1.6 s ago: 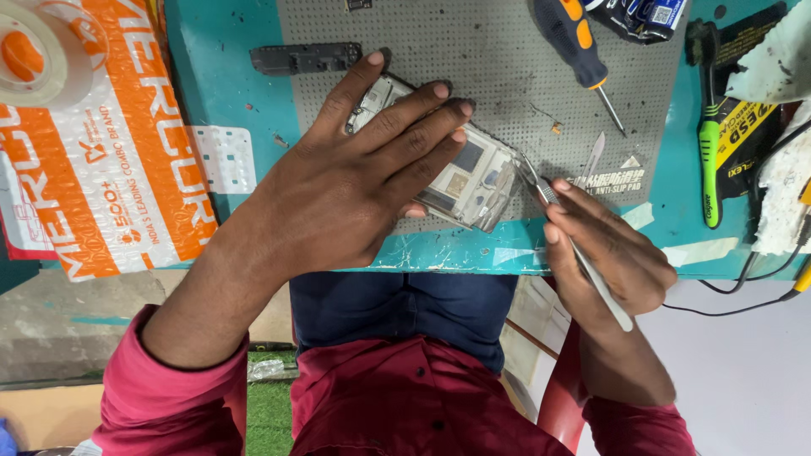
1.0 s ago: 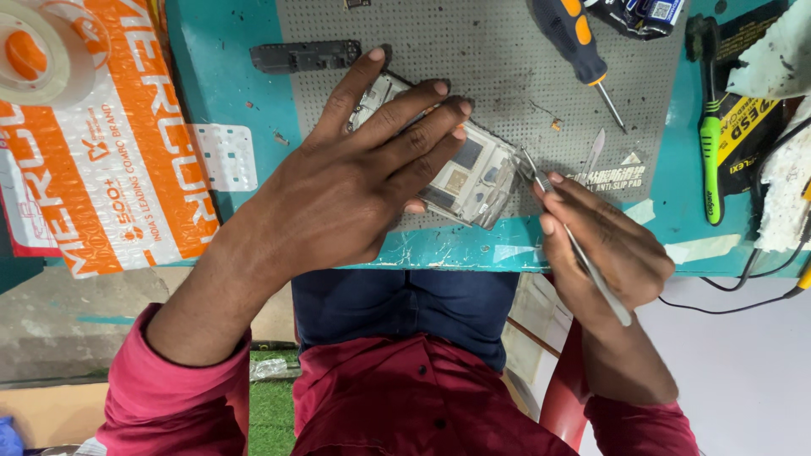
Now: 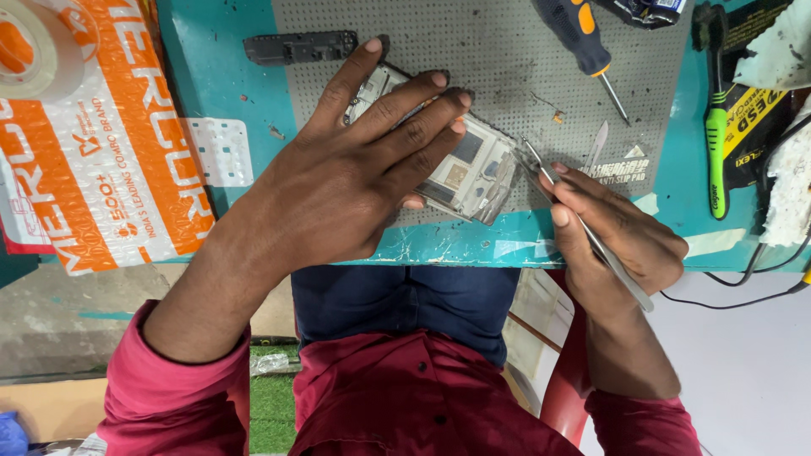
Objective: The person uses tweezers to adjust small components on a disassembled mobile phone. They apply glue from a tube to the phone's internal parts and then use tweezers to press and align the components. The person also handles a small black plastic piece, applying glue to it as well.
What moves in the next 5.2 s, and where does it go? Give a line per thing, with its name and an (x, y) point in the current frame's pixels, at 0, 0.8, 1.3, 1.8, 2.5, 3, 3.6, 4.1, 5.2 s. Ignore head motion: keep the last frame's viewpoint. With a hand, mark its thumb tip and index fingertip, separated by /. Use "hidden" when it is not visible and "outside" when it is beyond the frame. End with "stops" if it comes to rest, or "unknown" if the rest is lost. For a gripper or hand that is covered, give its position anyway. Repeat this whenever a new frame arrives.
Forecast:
metal tweezers: (587, 228) (594, 228) (591, 227) (587, 224) (587, 223) (590, 225) (585, 221) (589, 222) (601, 212)
right hand: (555, 200)/(563, 180) (562, 199)/(571, 179) (557, 199)/(567, 179) (551, 197)/(564, 177) (553, 197)/(563, 178) (555, 196)/(564, 178) (552, 196)/(560, 176) (555, 193)/(563, 178) (569, 190)/(576, 165)

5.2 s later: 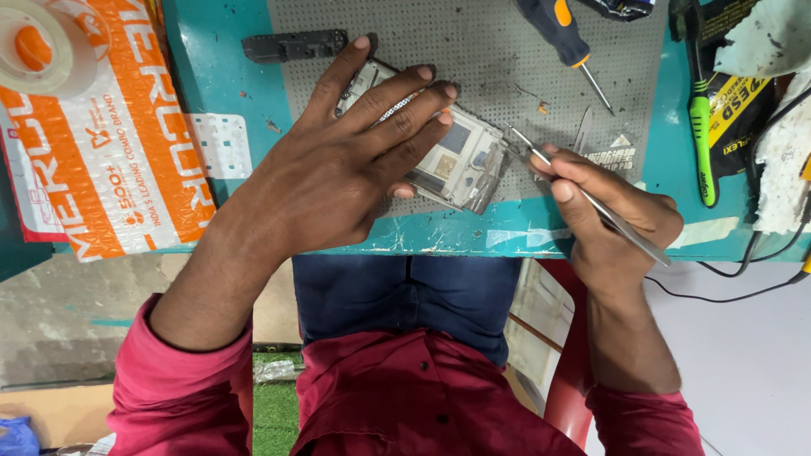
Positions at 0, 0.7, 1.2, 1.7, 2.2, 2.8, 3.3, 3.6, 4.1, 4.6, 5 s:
metal tweezers: (589, 199) (595, 178) (592, 175) (594, 174) (584, 161) (582, 164) (585, 176) (574, 177) (562, 187) (570, 188) (574, 188)
left hand: (410, 197)/(443, 122) (400, 173)/(440, 84) (406, 176)/(435, 94) (433, 169)/(453, 97) (484, 118)/(469, 79) (478, 115)/(461, 104) (479, 103)/(463, 89) (481, 101)/(482, 69) (465, 126)/(462, 111) (465, 134)/(459, 121) (471, 136)/(465, 116)
right hand: (558, 179)/(564, 156) (558, 151)/(563, 123) (547, 154)/(550, 123) (548, 149)/(546, 113) (548, 150)/(549, 113) (545, 145)/(548, 111) (543, 145)/(543, 111) (541, 160)/(547, 134) (528, 171)/(536, 147) (534, 170)/(538, 146) (538, 169)/(542, 145)

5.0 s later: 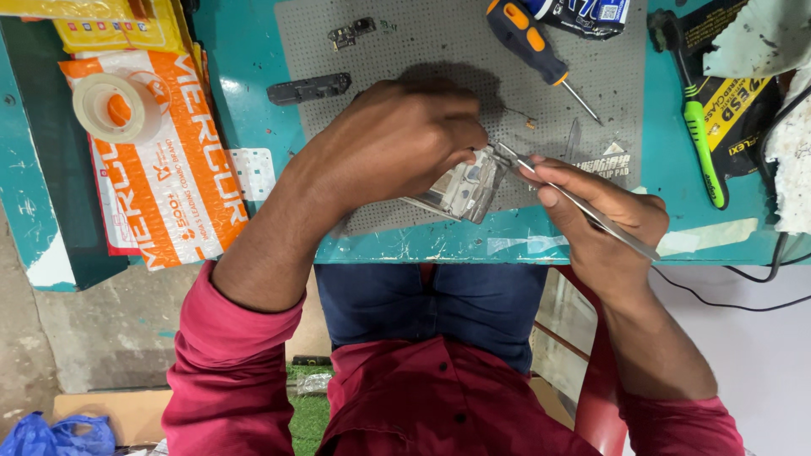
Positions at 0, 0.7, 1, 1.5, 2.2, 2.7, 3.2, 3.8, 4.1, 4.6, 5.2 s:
metal tweezers: (578, 203) (596, 195) (598, 197) (595, 197) (599, 198) (693, 185) (591, 190) (577, 177) (627, 179) (696, 191) (576, 224)
disassembled phone frame: (422, 160) (422, 160) (422, 160) (422, 160) (422, 160) (422, 160) (430, 162) (441, 162) (438, 164) (433, 167) (422, 167)
left hand: (473, 162)/(467, 145) (465, 173)/(468, 155) (470, 165)/(467, 152) (470, 157)/(466, 143) (413, 26)/(405, 4) (414, 35)/(424, 14) (455, 115)/(472, 101) (455, 127)/(465, 117) (464, 156)/(457, 130) (454, 160)/(446, 139) (448, 160)/(444, 137)
right hand: (541, 187)/(544, 165) (569, 179)/(567, 162) (565, 180)/(565, 162) (562, 183)/(563, 164) (569, 182)/(568, 166) (653, 194)/(645, 171) (556, 197)/(591, 169) (549, 186)/(583, 159) (617, 172)/(642, 171) (694, 190)/(707, 179) (554, 209)/(567, 205)

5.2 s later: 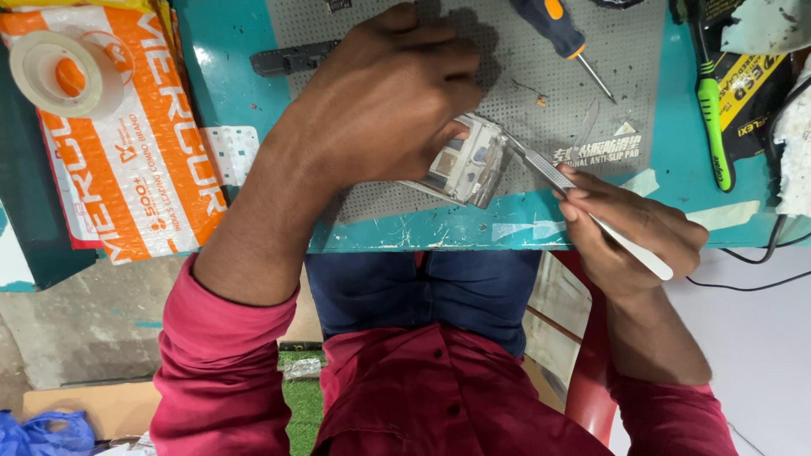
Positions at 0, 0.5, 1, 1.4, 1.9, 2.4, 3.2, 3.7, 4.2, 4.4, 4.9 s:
metal tweezers: (587, 208) (583, 193) (590, 190) (591, 182) (597, 180) (595, 179) (599, 175) stops
right hand: (563, 192)/(578, 187) (559, 182)/(574, 172) (568, 181)/(581, 173) (571, 173)/(580, 169) (576, 171)/(585, 160) (574, 172)/(583, 164) (570, 166)/(579, 160) stops

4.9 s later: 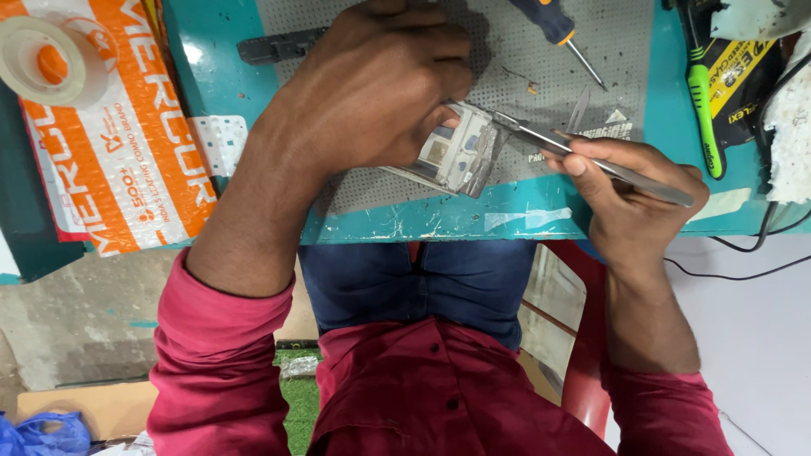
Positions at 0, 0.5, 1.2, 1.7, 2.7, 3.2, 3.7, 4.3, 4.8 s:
metal tweezers: (592, 160) (589, 159) (600, 161) (595, 163) (604, 160) (685, 139) (692, 138) (685, 141) (751, 173)
disassembled phone frame: (417, 134) (414, 136) (417, 136) (417, 134) (423, 135) (480, 92) (451, 86) (455, 97) (440, 137)
left hand: (445, 124)/(438, 101) (445, 121)/(439, 101) (445, 117)/(437, 100) (446, 121)/(438, 102) (452, 106)/(433, 98) (467, 91)/(480, 66) (438, 130)/(467, 101) (438, 124)/(476, 92) (426, 123)/(476, 97)
right hand: (568, 150)/(576, 144) (568, 148)/(577, 144) (577, 148)/(583, 142) (568, 151)/(577, 146) (568, 152)/(577, 144) (679, 140)/(672, 131) (687, 137)/(679, 133) (682, 138)/(674, 134) (797, 129)/(724, 153)

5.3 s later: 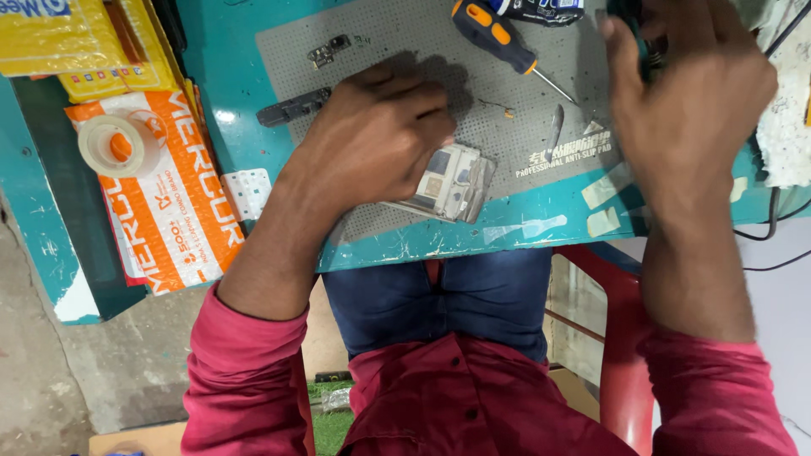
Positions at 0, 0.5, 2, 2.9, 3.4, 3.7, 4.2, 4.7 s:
metal tweezers: (658, 134) (623, 114) stops
disassembled phone frame: (412, 167) (411, 149) stops
glue tube with blue cap: (539, 8) hidden (452, 66) (448, 42) outside (464, 0) (476, 3) (532, 68)
left hand: (440, 141)/(429, 132) (400, 12)/outside (432, 26)/outside (434, 30)/outside (397, 36)/outside (404, 37)/outside (412, 33)/outside (449, 78)/(449, 128)

